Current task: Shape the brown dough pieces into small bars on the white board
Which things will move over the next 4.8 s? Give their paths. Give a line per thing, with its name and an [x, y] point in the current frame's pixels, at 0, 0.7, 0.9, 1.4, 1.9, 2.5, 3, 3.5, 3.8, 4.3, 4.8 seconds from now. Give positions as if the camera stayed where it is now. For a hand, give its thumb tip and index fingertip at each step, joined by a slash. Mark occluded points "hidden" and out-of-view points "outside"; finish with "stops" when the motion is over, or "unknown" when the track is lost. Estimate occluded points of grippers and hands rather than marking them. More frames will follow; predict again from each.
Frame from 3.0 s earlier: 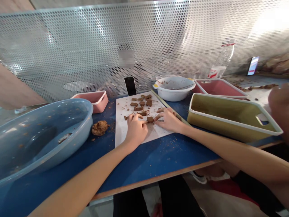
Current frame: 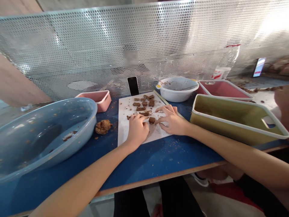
small brown dough piece: [152, 121] [152, 120] [152, 120] [152, 120] [152, 120] [152, 120] [152, 119] [153, 116] [156, 111] [157, 115] [157, 116]
left hand: [143, 122]/[150, 118] [144, 123]/[152, 120] [144, 123]/[151, 120] [144, 123]/[151, 119] [144, 124]/[148, 117] [143, 123]/[148, 115] [143, 123]/[148, 117] [141, 121]/[147, 115] [141, 120]/[146, 116] [152, 118]/[152, 114] [154, 120]/[153, 115]
right hand: [159, 123]/[155, 126] [159, 123]/[155, 125] [159, 123]/[155, 124] [159, 123]/[155, 125] [157, 121]/[155, 119] [150, 119]/[156, 118] [151, 122]/[157, 122] [151, 119]/[154, 117] [154, 111]/[155, 109] [159, 116]/[155, 114] [160, 116]/[155, 114]

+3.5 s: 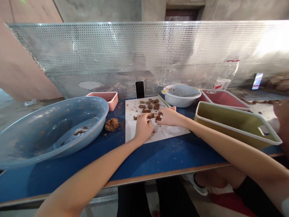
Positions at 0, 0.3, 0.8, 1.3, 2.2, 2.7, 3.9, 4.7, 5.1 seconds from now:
small brown dough piece: [158, 118] [163, 113] [164, 116] [164, 116] [165, 116] [165, 116] [165, 116] [165, 114] [165, 114]
left hand: [147, 122]/[153, 116] [147, 121]/[152, 117] [160, 118]/[159, 115] [162, 120]/[162, 115] [162, 119]/[162, 116] [161, 119]/[163, 116] [163, 119]/[164, 118] [154, 115]/[158, 113] [160, 117]/[160, 113]
right hand: [157, 120]/[160, 119] [161, 113]/[161, 111] [167, 116]/[161, 115] [167, 116]/[162, 115] [165, 122]/[162, 114] [165, 122]/[162, 115] [165, 122]/[162, 117] [166, 119]/[162, 114] [168, 115]/[165, 118]

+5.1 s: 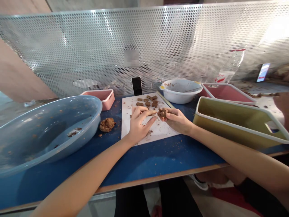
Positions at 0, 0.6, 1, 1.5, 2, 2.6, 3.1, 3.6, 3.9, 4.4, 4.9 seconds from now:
small brown dough piece: [162, 113] [162, 114] [162, 115] [159, 115] [160, 114] [161, 114] [160, 114] [158, 118] [158, 119] [157, 122] [159, 124]
thin wooden shaping stick: [151, 113] [152, 114] [152, 115] [149, 109] [152, 111] [152, 113] [148, 108] [147, 108] [147, 108] [146, 109] [148, 111]
left hand: [157, 117]/[156, 112] [157, 117]/[157, 115] [156, 117]/[157, 114] [152, 110]/[154, 109] [157, 113]/[157, 112] [158, 114]/[158, 114] [148, 110]/[152, 110] [145, 112]/[150, 110] [144, 113]/[150, 110] [144, 113]/[150, 111] [144, 114]/[151, 113]
right hand: [165, 114]/[163, 117] [165, 116]/[162, 118] [165, 116]/[161, 119] [160, 118]/[156, 115] [158, 118]/[158, 113] [157, 120]/[158, 114] [157, 119]/[158, 113] [156, 123]/[157, 119] [157, 124]/[156, 119] [157, 127]/[156, 121] [159, 129]/[159, 122]

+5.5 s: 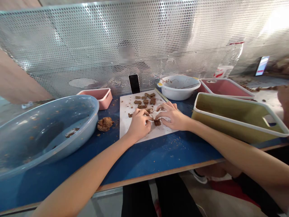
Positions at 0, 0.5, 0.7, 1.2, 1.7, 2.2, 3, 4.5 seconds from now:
left hand: [147, 120]/[155, 121] [145, 120]/[152, 120] [145, 120]/[153, 120] [154, 124]/[154, 113] [155, 124]/[157, 107] [156, 125]/[158, 107] [157, 126]/[156, 107] [157, 126]/[157, 110]
right hand: [160, 119]/[155, 121] [162, 120]/[153, 121] [162, 120]/[154, 122] [162, 119]/[154, 118] [162, 122]/[154, 120] [162, 122]/[154, 121] [163, 122]/[155, 121] [203, 99]/[204, 101]

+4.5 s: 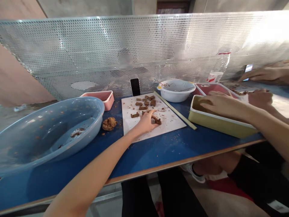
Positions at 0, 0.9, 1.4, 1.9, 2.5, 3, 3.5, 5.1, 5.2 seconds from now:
left hand: [158, 125]/[158, 111] [158, 125]/[156, 112] [158, 125]/[155, 113] [159, 125]/[156, 112] [158, 125]/[155, 112] [158, 124]/[156, 112] [157, 125]/[156, 112] [148, 124]/[154, 114] [148, 124]/[154, 114]
right hand: [199, 101]/[200, 102] [160, 121]/[160, 121] [161, 120]/[160, 120] [160, 121]/[158, 122] [159, 121]/[160, 122] [160, 121]/[159, 122] [160, 121]/[158, 122] [189, 104]/[190, 106] [178, 107]/[178, 107]

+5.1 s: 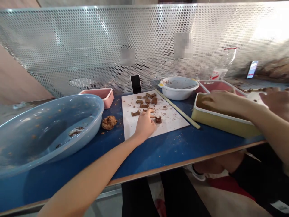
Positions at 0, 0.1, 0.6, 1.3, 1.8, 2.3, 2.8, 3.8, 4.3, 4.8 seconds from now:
left hand: [150, 123]/[156, 112] [150, 123]/[156, 112] [152, 123]/[156, 112] [152, 123]/[156, 112] [152, 123]/[156, 112] [151, 123]/[156, 112] [151, 123]/[156, 112] [157, 122]/[156, 110] stops
right hand: [193, 102]/[193, 104] [181, 105]/[181, 104] [162, 117]/[160, 117] [161, 116]/[159, 118] [161, 115]/[160, 119] [162, 117]/[161, 117] [161, 113]/[159, 113] [160, 115]/[157, 115] [160, 117]/[158, 117] [160, 117]/[159, 117]

